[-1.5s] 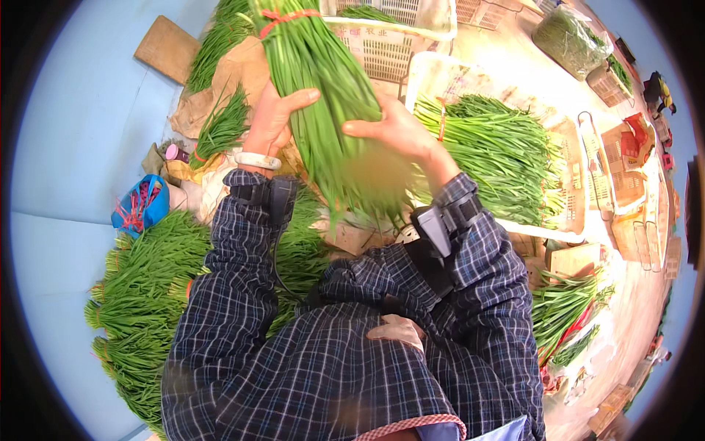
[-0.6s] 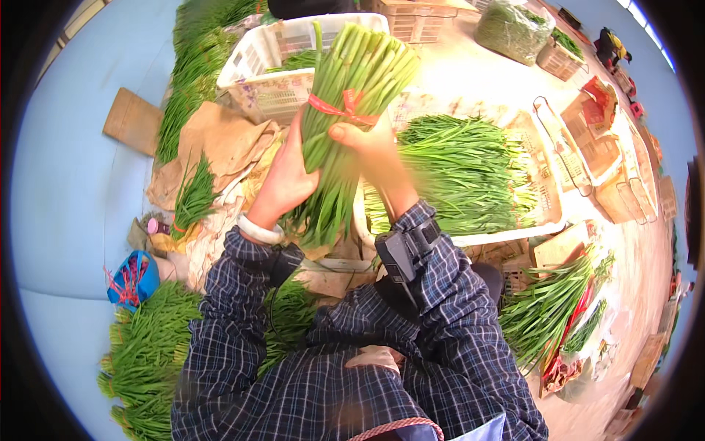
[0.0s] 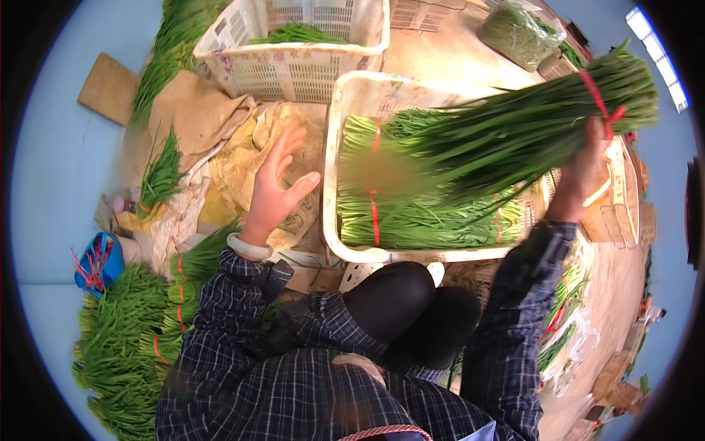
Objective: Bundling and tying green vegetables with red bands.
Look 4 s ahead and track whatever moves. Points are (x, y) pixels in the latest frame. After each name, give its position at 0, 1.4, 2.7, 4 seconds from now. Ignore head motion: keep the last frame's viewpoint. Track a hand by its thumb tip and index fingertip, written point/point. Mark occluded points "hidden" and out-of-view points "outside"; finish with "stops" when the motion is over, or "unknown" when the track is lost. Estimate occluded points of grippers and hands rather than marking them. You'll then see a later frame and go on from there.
chive bundle with red band: (529, 127) (416, 147) (439, 138) (444, 133)
left hand: (323, 177)/(300, 122) (329, 117)/(335, 100) (416, 210)/(419, 183) (183, 221)/(162, 224)
right hand: (587, 110)/(588, 93) (378, 150)/(363, 119) (388, 131)/(385, 109) (344, 179)/(335, 142)

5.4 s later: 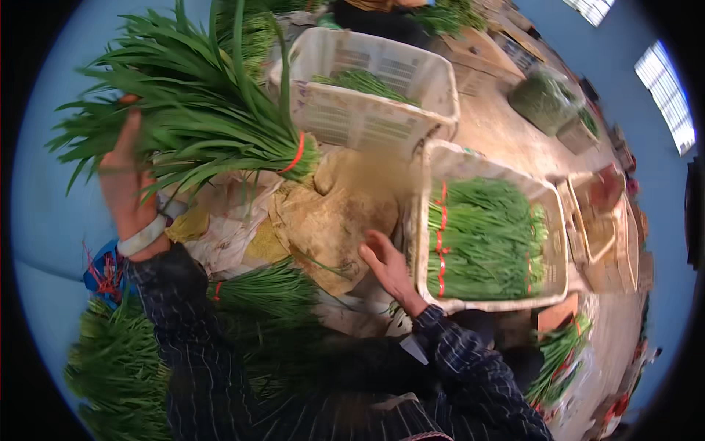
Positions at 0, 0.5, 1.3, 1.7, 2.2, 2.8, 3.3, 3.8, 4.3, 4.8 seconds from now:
chive bundle with red band: (204, 116) (329, 235) (396, 226) (467, 224) (515, 264) (507, 268) (498, 259) (512, 244) (517, 210) (483, 254)
small brownish rag: hidden hidden hidden hidden hidden hidden hidden hidden (533, 427) (502, 427)
left hand: (121, 129)/(125, 125) (241, 271)/(248, 256) (434, 259)/(429, 204) (513, 260)/(523, 202) (555, 304)/(567, 282) (522, 297)/(539, 284) (521, 291)/(537, 266) (533, 273)/(547, 249) (519, 226)/(528, 199) (498, 273)/(508, 258)
right hand: (360, 245)/(361, 227) (479, 217)/(451, 191) (521, 228)/(528, 189) (560, 277)/(586, 234) (587, 310)/(591, 312) (536, 391)/(534, 393) (533, 377)/(534, 373) (524, 408)/(524, 412) (541, 433)/(540, 428) (519, 429)/(517, 430)

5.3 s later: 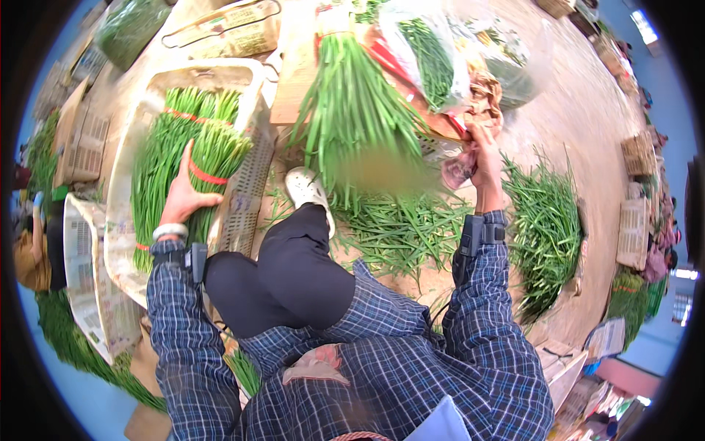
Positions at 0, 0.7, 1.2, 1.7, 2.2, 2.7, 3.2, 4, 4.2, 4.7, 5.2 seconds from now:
chive bundle with red band: (209, 182) (141, 225) (210, 189) (221, 183) (221, 183) (216, 180) (218, 180) (208, 198) (207, 201) (199, 200) (195, 201)
fanned bunch of broad green leaves: (350, 105) (324, 101) (295, 114) stops
small brownish rag: (457, 170) (416, 170) (369, 172) (272, 123) (282, 143) (272, 129) (276, 131) (262, 139) (281, 131) hidden hidden
left hand: (219, 197)/(190, 137) (148, 226)/(124, 189) (216, 191)/(198, 153) (229, 183)/(209, 143) (225, 184)/(204, 145) (223, 182)/(205, 144) (224, 186)/(205, 143) (235, 189)/(215, 146) (237, 194)/(219, 149) (224, 177)/(222, 139) (227, 177)/(227, 146)
right hand: (470, 125)/(466, 120) (311, 142)/(325, 130) (365, 155)/(384, 118) (276, 115)/(268, 111) (281, 120)/(275, 114) (266, 117)/(270, 104) (269, 108)/(272, 105) (252, 135)/(257, 122) (270, 119)/(275, 106) (274, 120)/(264, 113) (285, 111)/(281, 110)

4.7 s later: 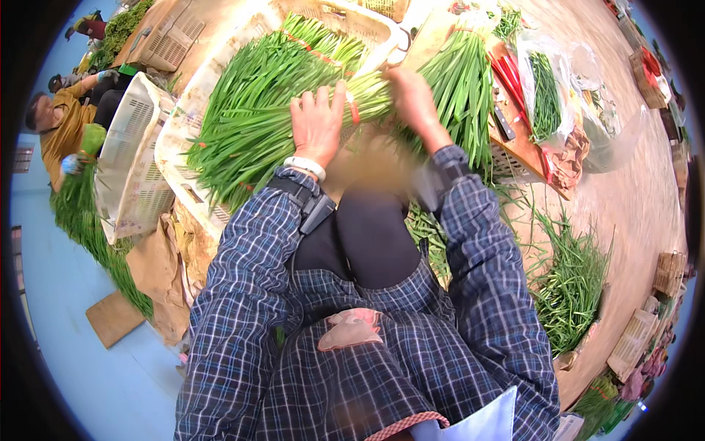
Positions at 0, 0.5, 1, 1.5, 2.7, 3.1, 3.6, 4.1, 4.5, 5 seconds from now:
chive bundle with red band: (292, 123) (287, 123) (283, 124) (241, 95) (221, 115) (216, 133) (245, 135) (238, 146) (218, 95) (178, 136)
small brownish rag: hidden hidden hidden hidden hidden hidden (322, 68) (307, 75) hidden hidden
left hand: (324, 113)/(340, 78) (327, 114)/(342, 85) (318, 124)/(320, 82) (208, 62)/(242, 30) (226, 124)/(213, 61) (213, 138)/(202, 79) (243, 139)/(259, 80) (235, 144)/(250, 103) (169, 69)/(203, 52) (124, 102)/(156, 82)
right hand: (394, 83)/(388, 72) (404, 79)/(399, 77) (399, 88)/(398, 85) (247, 81)/(262, 17) (256, 10)/(269, 21) (502, 163)/(512, 139) (317, 61)/(309, 55) (299, 63)/(290, 53) (239, 47)/(244, 23) (162, 118)/(171, 82)

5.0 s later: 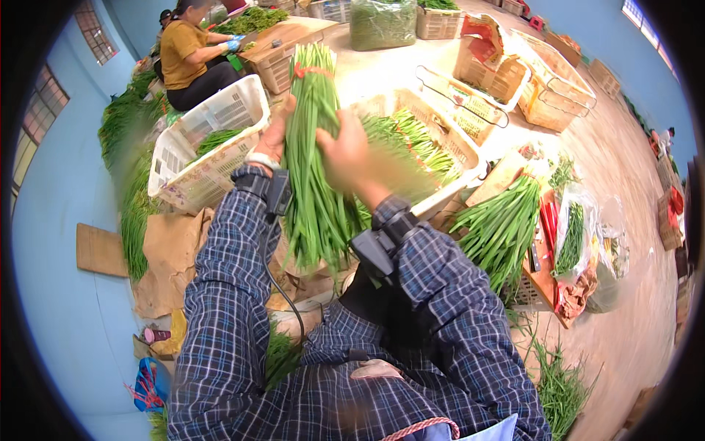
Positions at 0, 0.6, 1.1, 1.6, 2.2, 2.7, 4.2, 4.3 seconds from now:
chive bundle with red band: (314, 154) (287, 190) (316, 192) (291, 148) (252, 148) (297, 132) (302, 159) (303, 160)
small brownish rag: hidden hidden hidden (378, 169) hidden hidden (357, 173) (358, 172)
left hand: (289, 92)/(319, 100) (282, 186)/(302, 142) (303, 190)/(324, 154) (288, 135)/(291, 101) (224, 117)/(233, 110) (269, 108)/(258, 91) (297, 134)/(303, 121) (299, 135)/(304, 121)
right hand: (313, 132)/(333, 111) (307, 126)/(302, 110) (379, 99)/(377, 88) (338, 140)/(347, 148) (511, 272)/(519, 280) (421, 167)/(422, 141) (317, 153)/(331, 157) (320, 155)/(332, 155)

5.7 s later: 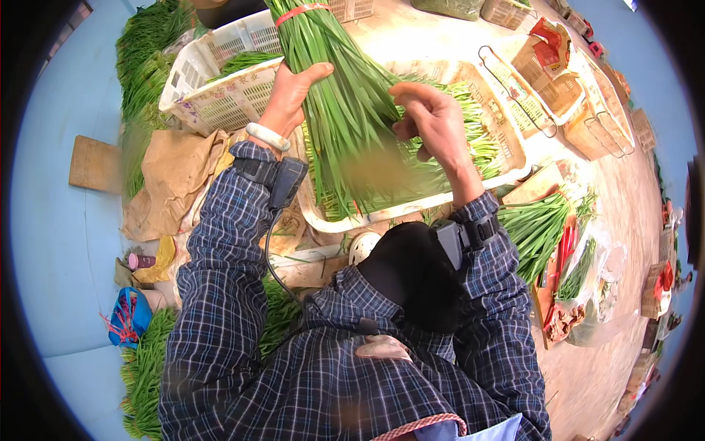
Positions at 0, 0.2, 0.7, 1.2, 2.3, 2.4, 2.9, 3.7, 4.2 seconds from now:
chive bundle with red band: (336, 94) (340, 92) (335, 91) (330, 81) (314, 63) (325, 69) (309, 77) (322, 46) (448, 172)
small brownish rag: (405, 129) (404, 123) (400, 109) hidden hidden (394, 136) hidden hidden hidden
left hand: (332, 60)/(328, 50) (335, 60)/(330, 47) (331, 64)/(324, 50) (334, 65)/(316, 44) (312, 50)/(283, 51) (312, 50)/(294, 46) (270, 71)/(288, 57) (318, 48)/(324, 30) (459, 168)/(457, 138)
right hand: (407, 90)/(399, 86) (385, 100)/(389, 99) (419, 67)/(413, 67) (375, 100)/(377, 102) (352, 93)/(350, 93) (409, 90)/(400, 89) (504, 343)/(513, 318) (398, 186)/(398, 182) (503, 266)/(507, 265)

